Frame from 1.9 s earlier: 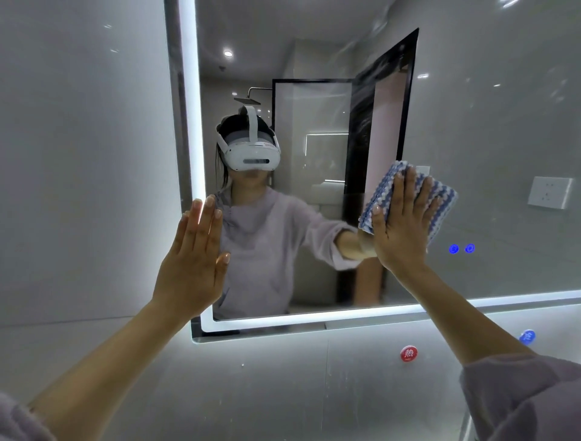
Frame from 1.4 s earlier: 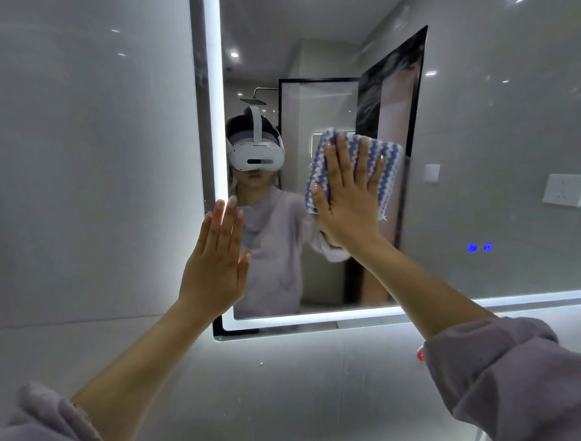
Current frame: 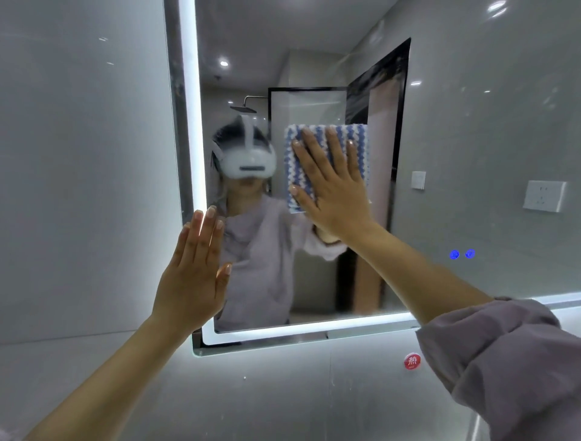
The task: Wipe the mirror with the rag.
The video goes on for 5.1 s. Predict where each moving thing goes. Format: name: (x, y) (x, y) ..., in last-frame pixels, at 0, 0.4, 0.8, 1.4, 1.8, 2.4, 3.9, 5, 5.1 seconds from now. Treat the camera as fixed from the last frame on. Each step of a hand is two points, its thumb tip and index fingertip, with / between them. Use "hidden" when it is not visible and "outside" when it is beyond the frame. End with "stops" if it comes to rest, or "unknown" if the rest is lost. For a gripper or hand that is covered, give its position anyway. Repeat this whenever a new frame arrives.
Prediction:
blue and white striped rag: (327, 168) (414, 178) (449, 184) (388, 165) (295, 155) (255, 149) (452, 175) (385, 178) (379, 161)
right hand: (292, 184)/(302, 143) (383, 185)/(398, 149) (422, 182)/(444, 152) (353, 166)/(376, 133) (252, 165)/(265, 123) (221, 171)/(224, 124) (426, 174)/(447, 146) (350, 179)/(372, 147) (342, 167)/(363, 128)

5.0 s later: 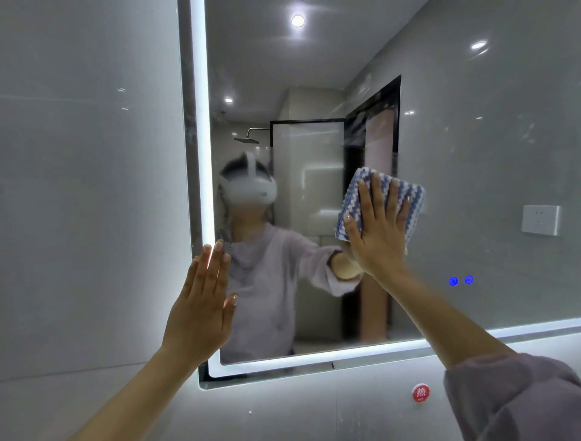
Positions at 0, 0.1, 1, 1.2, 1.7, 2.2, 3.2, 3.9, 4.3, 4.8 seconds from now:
blue and white striped rag: (380, 210) (373, 195) (277, 153) (251, 153) (230, 188) (224, 160) (228, 136) (226, 118) (228, 103) (311, 125)
left hand: (233, 292)/(223, 255) (233, 292)/(223, 255) (236, 290)/(226, 255) (236, 290)/(227, 256) (234, 282)/(228, 256) (236, 288)/(227, 255) (237, 290)/(229, 256) (238, 242)/(205, 205) (242, 234)/(214, 201) (239, 239)/(213, 205)
right hand: (348, 212)/(367, 182) (340, 201)/(357, 165) (237, 160)/(252, 120) (211, 165)/(221, 124) (192, 206)/(198, 164) (187, 182)/(191, 136) (189, 153)/(195, 108) (188, 139)/(190, 91) (189, 123)/(191, 75) (278, 139)/(289, 96)

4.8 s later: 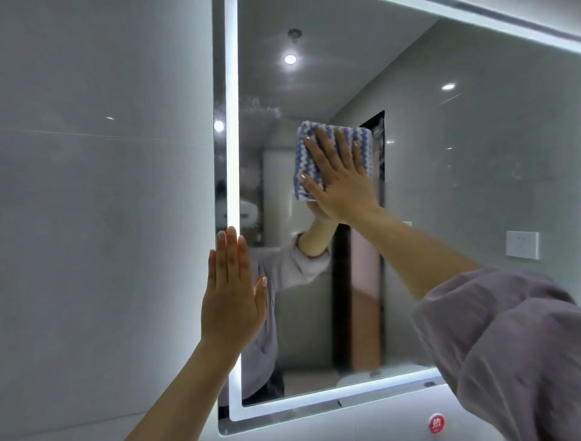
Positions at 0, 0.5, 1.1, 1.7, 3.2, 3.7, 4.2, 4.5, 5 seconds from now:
blue and white striped rag: (333, 163) (404, 173) (434, 176) (444, 177) (299, 142) (416, 149) (456, 157) (439, 169) (341, 201)
right hand: (303, 175)/(311, 136) (375, 183)/(387, 147) (406, 189)/(414, 153) (414, 178)/(425, 151) (268, 158)/(270, 118) (389, 158)/(396, 126) (430, 160)/(441, 131) (414, 168)/(427, 141) (307, 212)/(319, 174)

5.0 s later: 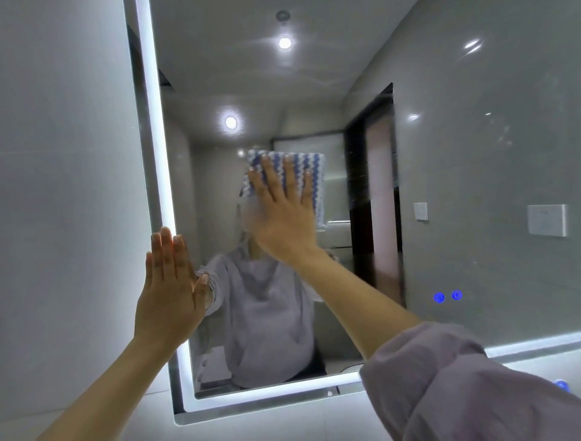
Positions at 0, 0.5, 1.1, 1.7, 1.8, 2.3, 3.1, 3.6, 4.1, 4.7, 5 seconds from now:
blue and white striped rag: (284, 191) (272, 195) (392, 177) (403, 175) (402, 175) (406, 144) (329, 83) (190, 97) (250, 77) (399, 77) (394, 87)
left hand: (208, 269)/(176, 238) (208, 270)/(179, 237) (204, 273)/(177, 237) (201, 256)/(171, 228) (200, 244)/(167, 209) (205, 230)/(171, 202) (203, 230)/(169, 199) stops
right hand: (247, 206)/(256, 165) (244, 217)/(243, 178) (361, 191)/(370, 154) (372, 187)/(382, 149) (372, 187)/(382, 148) (371, 145)/(389, 109) (288, 84)/(309, 43) (149, 115)/(145, 72) (220, 85)/(214, 49) (373, 77)/(385, 44) (366, 85)/(385, 56)

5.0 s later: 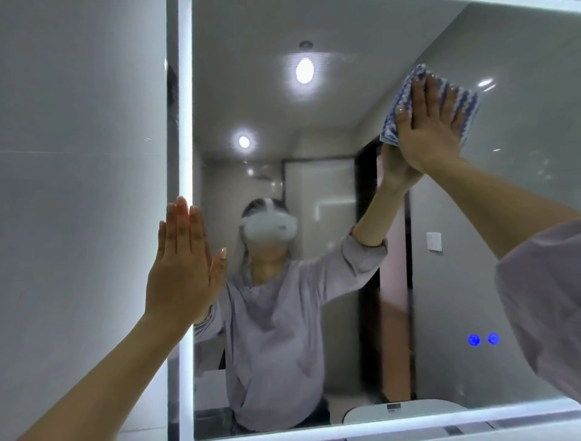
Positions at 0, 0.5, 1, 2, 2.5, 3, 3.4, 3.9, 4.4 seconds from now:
blue and white striped rag: (429, 111) (395, 206) (394, 224) (478, 225) (503, 225) (499, 228) (515, 254) (539, 324) (534, 386)
left hand: (221, 247)/(189, 208) (222, 248)/(192, 208) (225, 247)/(195, 208) (417, 292)/(379, 253) (427, 282)/(399, 236) (463, 273)/(425, 232) (462, 277)/(422, 234) (456, 276)/(422, 233) (456, 276)/(421, 235)
right hand: (401, 107)/(420, 81) (363, 218)/(374, 178) (361, 238)/(374, 197) (455, 244)/(452, 206) (478, 244)/(476, 206) (470, 248)/(476, 209) (488, 270)/(488, 233) (510, 339)/(504, 301) (510, 404)/(502, 364)

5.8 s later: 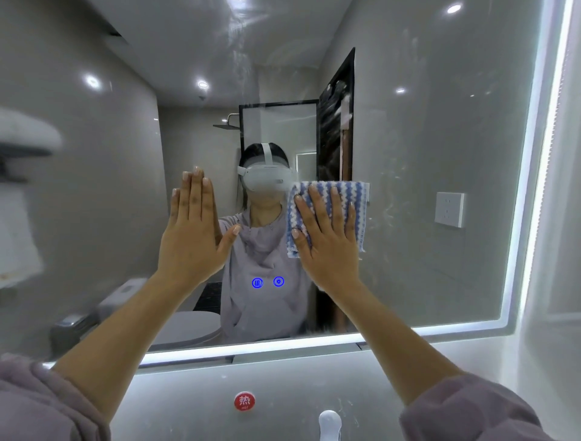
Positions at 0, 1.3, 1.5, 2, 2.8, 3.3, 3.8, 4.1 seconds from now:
blue and white striped rag: (327, 219) (261, 343) (262, 343) (316, 334) (434, 321) (410, 304) (333, 274) (340, 271)
right hand: (299, 225)/(306, 194) (240, 370)/(236, 330) (244, 364)/(236, 331) (300, 351)/(290, 321) (414, 326)/(424, 296) (381, 302)/(398, 276) (304, 286)/(307, 253) (315, 281)/(316, 249)

